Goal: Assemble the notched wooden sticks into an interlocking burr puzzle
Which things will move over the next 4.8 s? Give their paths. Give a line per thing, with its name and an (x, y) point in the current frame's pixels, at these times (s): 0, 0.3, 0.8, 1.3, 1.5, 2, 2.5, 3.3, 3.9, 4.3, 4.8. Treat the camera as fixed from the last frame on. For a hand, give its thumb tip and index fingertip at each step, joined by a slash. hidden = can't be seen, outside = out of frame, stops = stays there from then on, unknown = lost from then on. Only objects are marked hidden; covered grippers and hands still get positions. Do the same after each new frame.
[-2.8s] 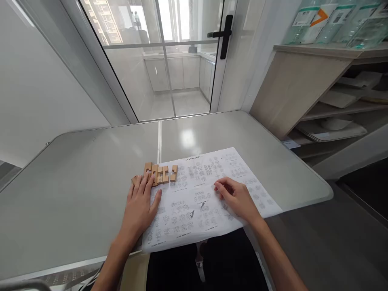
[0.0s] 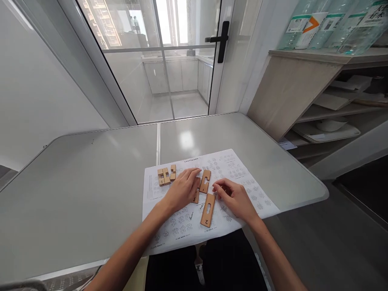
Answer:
flat slotted wooden slat: (196, 192) (197, 192) (196, 193) (193, 188) (193, 189) (193, 189) (183, 168) (188, 172) (201, 182) (204, 190) (202, 194)
slotted wooden slat marked 2: (208, 209) (208, 209) (207, 204) (209, 192) (209, 208) (208, 209) (211, 194) (216, 187) (217, 186) (220, 187) (214, 191)
left hand: (198, 181)/(204, 172) (195, 184)/(204, 174) (195, 187)/(203, 174) (202, 196)/(203, 174) (202, 207)/(202, 173) (201, 202)/(202, 171) (172, 159)/(188, 161) (185, 166)/(195, 170) (199, 179)/(199, 186) (201, 187)/(201, 193) (200, 192)/(201, 197)
right hand: (215, 185)/(213, 190) (205, 207)/(204, 188) (206, 221)/(200, 191) (207, 205)/(206, 180) (210, 197)/(208, 179) (204, 226)/(199, 186) (205, 203)/(205, 178) (208, 191)/(216, 174) (212, 196)/(218, 176) (216, 202)/(223, 178) (211, 209)/(216, 180)

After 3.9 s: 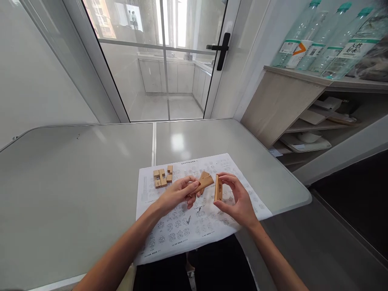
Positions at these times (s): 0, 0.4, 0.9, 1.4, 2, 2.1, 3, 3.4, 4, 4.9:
flat slotted wooden slat: (202, 184) (206, 192) (205, 196) (206, 201) (205, 201) (207, 202) (210, 205) (210, 199) (203, 179) (214, 192)
slotted wooden slat marked 2: (218, 189) (223, 190) (217, 193) (218, 199) (215, 200) (211, 202) (212, 206) (211, 200) (200, 177) (214, 197)
wooden slat with side notch: (202, 183) (202, 183) (202, 183) (202, 183) (202, 183) (202, 183) (202, 183) (202, 183) (201, 187) (210, 194)
left hand: (201, 182)/(199, 188) (204, 190)/(202, 196) (203, 195)/(202, 200) (204, 198)/(203, 203) (205, 199)/(204, 203) (206, 200)/(205, 204) (208, 203)/(210, 209) (206, 196)/(208, 203) (196, 184)/(201, 181) (197, 203)/(208, 201)
right hand: (213, 199)/(219, 179) (220, 205)/(225, 180) (216, 212)/(219, 182) (215, 222)/(217, 189) (210, 224)/(215, 192) (206, 225)/(213, 194) (211, 227)/(215, 191) (225, 200)/(219, 180) (196, 191)/(199, 173) (208, 212)/(204, 178)

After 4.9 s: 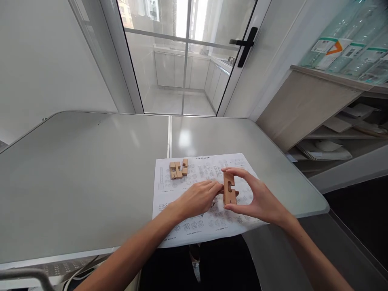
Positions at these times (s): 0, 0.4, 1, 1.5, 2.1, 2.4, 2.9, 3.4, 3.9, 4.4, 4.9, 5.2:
flat slotted wooden slat: (229, 188) (228, 187) (228, 187) (228, 187) (225, 187) (223, 187) (225, 182) (236, 161) (235, 159) stops
slotted wooden slat marked 2: (229, 192) (228, 190) (228, 191) (228, 189) (225, 189) (224, 189) (224, 184) (236, 163) (236, 161) stops
wooden slat with side notch: (229, 188) (227, 189) (227, 191) (227, 192) (223, 191) (220, 191) (223, 185) (235, 161) (236, 160) stops
left hand: (212, 196)/(223, 195) (216, 195)/(223, 194) (218, 192)/(217, 195) (219, 190)/(220, 193) (211, 199)/(222, 177) (212, 201)/(221, 170) (214, 194)/(217, 166) (212, 191)/(216, 167) (213, 189)/(218, 170) (213, 184)/(218, 171) (213, 185)/(219, 174) (213, 185)/(219, 176)
right hand: (225, 205)/(225, 172) (224, 204)/(222, 173) (223, 205)/(222, 176) (223, 205)/(222, 177) (217, 205)/(220, 177) (214, 204)/(219, 177) (218, 198)/(222, 175) (234, 164)/(238, 158) (231, 164)/(238, 153) (232, 161)/(238, 151) (238, 158)/(242, 152) (245, 160)/(245, 163)

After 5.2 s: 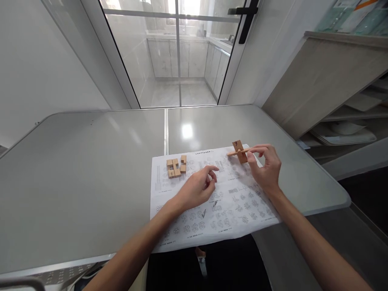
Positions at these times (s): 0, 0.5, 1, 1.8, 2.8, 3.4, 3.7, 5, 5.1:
pale notched wooden block: (184, 163) (184, 163) (184, 163) (184, 163) (184, 163) hidden hidden (200, 165) (200, 166)
left hand: (213, 183)/(220, 173) (215, 181)/(222, 175) (215, 181)/(223, 176) (216, 182)/(223, 180) (215, 182)/(223, 180) (196, 168)/(197, 159) (195, 167)/(195, 158) (202, 167)/(204, 164) (202, 167)/(204, 164)
right hand: (249, 153)/(250, 156) (230, 170)/(245, 180) (229, 170)/(243, 181) (228, 170)/(242, 180) stops

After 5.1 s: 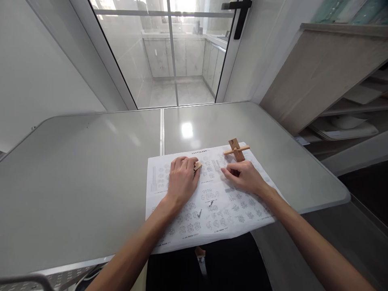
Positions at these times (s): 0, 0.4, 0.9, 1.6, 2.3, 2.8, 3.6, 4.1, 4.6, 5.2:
pale notched wooden block: (196, 167) (198, 167) (208, 174) (209, 171) (212, 172) (212, 172) (212, 173) (212, 173) (218, 169) (220, 164)
pale notched wooden block: (173, 168) (173, 168) (173, 168) hidden hidden hidden (195, 167) (195, 165) (205, 174) (205, 172)
left hand: (198, 168)/(200, 164) (200, 168)/(201, 164) (210, 176)/(209, 166) (205, 171)/(207, 169) (208, 175)/(210, 166) (192, 168)/(191, 166) (201, 166)/(198, 164) (198, 166)/(198, 157) (211, 176)/(209, 168) (210, 174)/(212, 167)
right hand: (223, 169)/(236, 180) (222, 169)/(236, 179) (210, 180)/(207, 173) (211, 173)/(213, 177) (211, 174)/(212, 174) (212, 173)/(214, 173) (212, 173)/(214, 174) (212, 173)/(214, 174) (215, 169)/(215, 172) (218, 165)/(213, 168)

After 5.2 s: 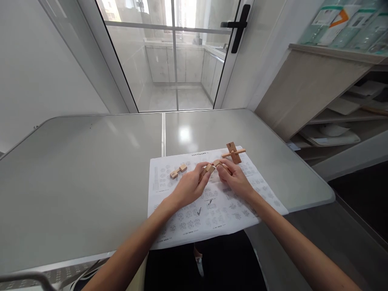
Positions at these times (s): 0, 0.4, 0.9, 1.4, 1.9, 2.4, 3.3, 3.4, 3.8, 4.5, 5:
pale notched wooden block: (219, 164) (216, 165) (211, 171) (211, 167) (218, 158) (215, 160) (215, 170) (215, 170) (217, 163) (209, 175) (210, 176)
pale notched wooden block: (207, 169) (205, 168) (205, 169) (203, 166) (202, 165) (201, 165) (207, 172) (207, 173) (211, 163) (202, 178) (203, 180)
pale notched wooden block: (178, 171) (178, 171) (178, 171) (178, 171) (178, 171) (178, 171) (178, 171) (178, 171) (178, 168) (178, 164) (178, 158)
left hand: (210, 173)/(212, 167) (209, 171)/(213, 165) (211, 174)/(213, 166) (210, 170)/(210, 160) (209, 168)/(211, 162) (208, 167)/(209, 160) (217, 175)/(218, 174) (216, 176)/(217, 175) (199, 176)/(203, 161) (184, 163)/(182, 164) (186, 156)/(182, 155)
right hand: (217, 165)/(213, 168) (220, 163)/(211, 164) (216, 169)/(212, 173) (215, 169)/(213, 167) (221, 161)/(222, 158) (217, 165)/(219, 159) (215, 177)/(213, 170) (215, 177)/(213, 170) (217, 168)/(217, 163) (210, 180)/(208, 173) (210, 181)/(207, 175)

